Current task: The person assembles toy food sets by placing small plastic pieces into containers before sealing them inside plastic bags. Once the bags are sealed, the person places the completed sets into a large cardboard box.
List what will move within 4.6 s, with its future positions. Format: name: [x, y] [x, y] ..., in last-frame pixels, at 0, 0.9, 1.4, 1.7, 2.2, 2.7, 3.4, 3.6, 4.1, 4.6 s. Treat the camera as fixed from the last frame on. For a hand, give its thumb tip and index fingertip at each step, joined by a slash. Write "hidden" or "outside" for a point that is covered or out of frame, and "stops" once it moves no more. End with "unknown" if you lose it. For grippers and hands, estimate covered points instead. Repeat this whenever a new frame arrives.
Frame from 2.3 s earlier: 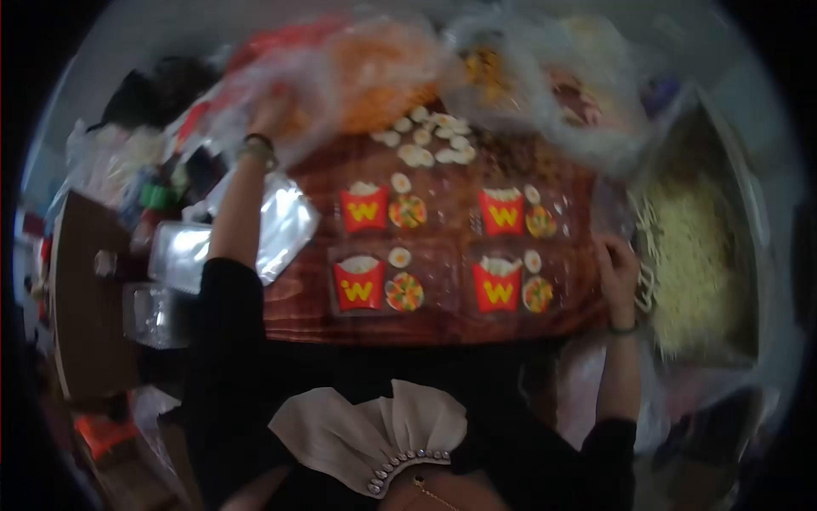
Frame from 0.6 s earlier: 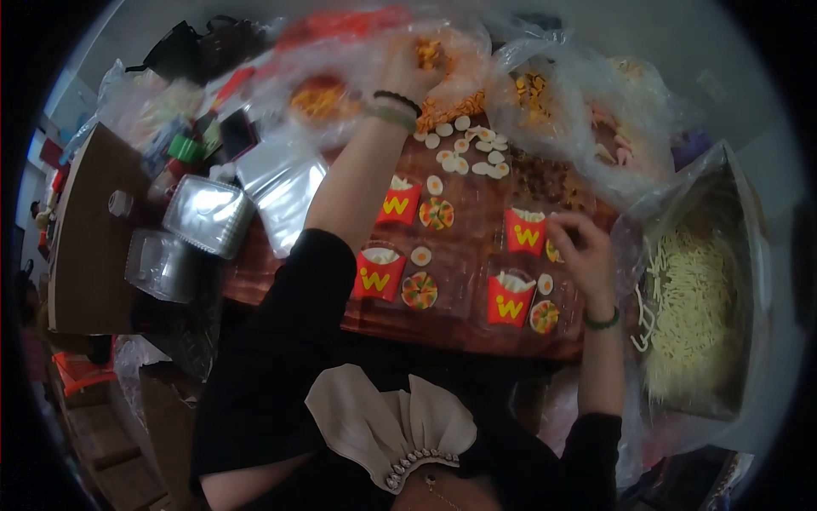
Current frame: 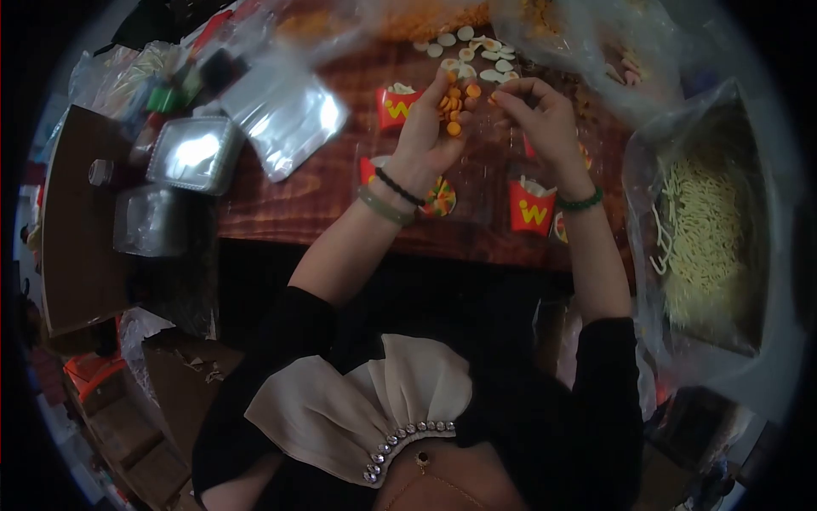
handful of orange toy burgers: [453, 106] [498, 172] [563, 251] [564, 260] [439, 154] [431, 155] [444, 183] [442, 184] [434, 228] [464, 213]
small orange toy burger: [493, 98] [534, 131] hidden hidden hidden hidden hidden hidden hidden hidden
small orange toy burger: hidden hidden hidden hidden [491, 101] [463, 84] stops
left hand: [439, 69]/[466, 78] [515, 144]/[525, 143] [582, 234]/[589, 232] [584, 250]/[591, 244] [451, 138]/[460, 133] [432, 129]/[446, 119] [449, 145]/[466, 144] [441, 141]/[465, 152] [425, 197]/[454, 195] [462, 186]/[492, 189]
right hand: [499, 91]/[497, 89] [534, 146]/[528, 136] [630, 362]/[625, 369] [608, 320]/[612, 311] [497, 105]/[495, 95] [467, 81]/[468, 78] [470, 160]/[460, 145] [469, 153]/[459, 134] [464, 156]/[468, 146] [484, 184]/[477, 171]

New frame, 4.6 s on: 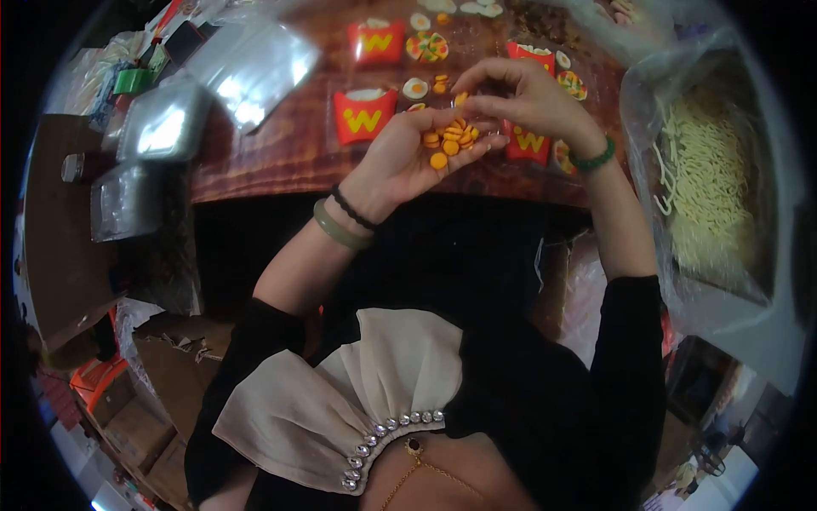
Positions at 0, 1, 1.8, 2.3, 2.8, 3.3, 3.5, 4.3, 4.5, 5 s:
handful of orange toy burgers: [449, 139] [552, 90] [540, 142] outside hidden hidden hidden hidden hidden hidden
small orange toy burger: [461, 100] [577, 59] stops
handful of toy hot dogs: hidden hidden hidden hidden hidden hidden hidden outside outside [540, 113]
left hand: [445, 109]/[478, 112] [542, 67]/[568, 78] [548, 119]/[567, 122] outside outside outside outside outside outside [547, 81]/[568, 95]
right hand: [469, 102]/[460, 92] [589, 63]/[587, 54] [590, 131]/[592, 123] [580, 188]/[599, 136] [567, 170]/[583, 132] [569, 173]/[584, 133] [569, 172]/[585, 132] [571, 174]/[585, 134] [573, 168]/[586, 137] [580, 118]/[583, 98]

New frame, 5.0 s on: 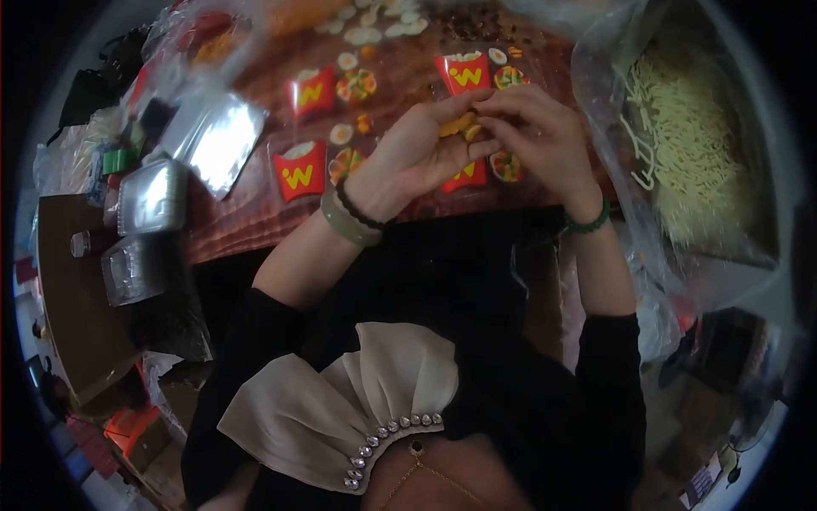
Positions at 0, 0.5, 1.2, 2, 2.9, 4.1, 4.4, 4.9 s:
handful of toy hot dogs: [460, 126] [476, 132] [487, 143] [493, 183] [476, 208] [346, 135] [342, 129] [348, 153]
small toy hot dog: hidden [509, 109] [532, 67] hidden [532, 71] hidden hidden hidden
small toy hot dog: hidden hidden hidden [519, 157] [529, 132] hidden hidden hidden
left hand: [457, 91]/[488, 97] [477, 115]/[494, 110] [488, 105]/[500, 111] [503, 152]/[520, 153] [472, 181]/[491, 171] [329, 118]/[353, 105] [323, 122]/[347, 102] [337, 142]/[356, 123]
right hand: [495, 122]/[491, 99] [515, 108]/[516, 98] [540, 66]/[543, 62] [530, 163]/[517, 146] [529, 133]/[533, 131] [374, 63]/[382, 57] [361, 65]/[365, 56] [351, 130]/[350, 127]

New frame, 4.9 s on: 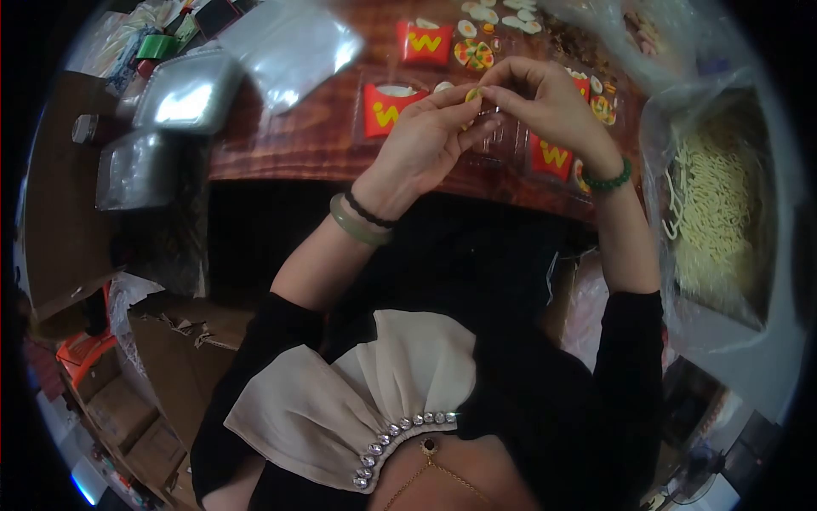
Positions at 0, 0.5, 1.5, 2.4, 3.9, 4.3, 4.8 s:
handful of toy hot dogs: [470, 112] [526, 186] hidden hidden hidden hidden hidden
handful of brown toy cola bottles: hidden hidden hidden [556, 22] [513, 115] [477, 162] [469, 179]
left hand: [469, 97]/[484, 88] [526, 170]/[547, 171] [452, 153]/[459, 137] [563, 3]/outside [514, 85]/[541, 92] [475, 130]/[498, 133] [480, 151]/[494, 154]
right hand: [490, 92]/[484, 89] [619, 298]/[615, 309] [475, 109]/[483, 107] [553, 33]/[565, 22] [555, 96]/[551, 94] [510, 147]/[498, 133] [502, 158]/[496, 150]

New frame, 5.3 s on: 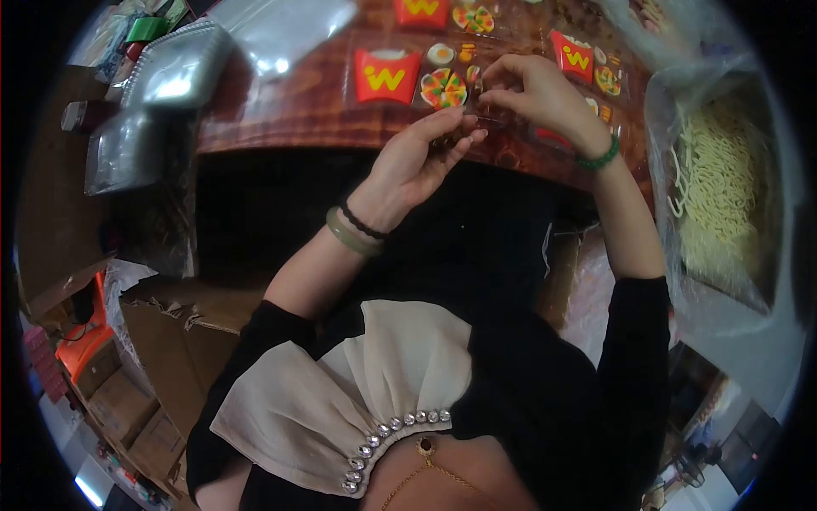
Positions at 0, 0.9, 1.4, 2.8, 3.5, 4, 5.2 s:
handful of brown toy cola bottles: [444, 141] [448, 136] [448, 134] [473, 55] [520, 72] [572, 117] [573, 168]
left hand: [451, 109]/[465, 109] [446, 109]/[465, 106] [445, 108]/[464, 105] [467, 31]/[490, 31] [526, 47]/[547, 50] [587, 100]/[596, 104] [583, 151]/[592, 153]
right hand: [488, 95]/[488, 82] [482, 91]/[480, 84] [489, 106]/[488, 98] [511, 29]/[512, 24] [557, 59]/[548, 51] [610, 127]/[602, 110] [616, 166]/[620, 158]

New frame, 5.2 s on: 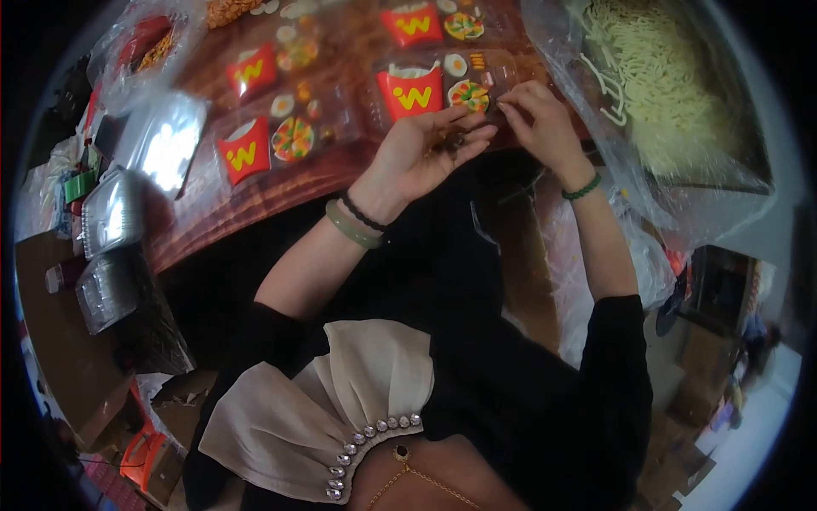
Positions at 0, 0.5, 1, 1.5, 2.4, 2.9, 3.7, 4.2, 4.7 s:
handful of brown toy cola bottles: [451, 139] [453, 112] [448, 100] [451, 87] [383, 18] hidden hidden hidden hidden
left hand: [448, 118]/[468, 111] [445, 87]/[477, 74] [443, 67]/[467, 57] [452, 65]/[460, 54] outside outside outside outside outside
right hand: [503, 110]/[504, 99] [490, 116]/[484, 101] [474, 96]/[471, 78] [494, 57]/[492, 45] [496, 30]/[500, 29] outside outside outside unknown

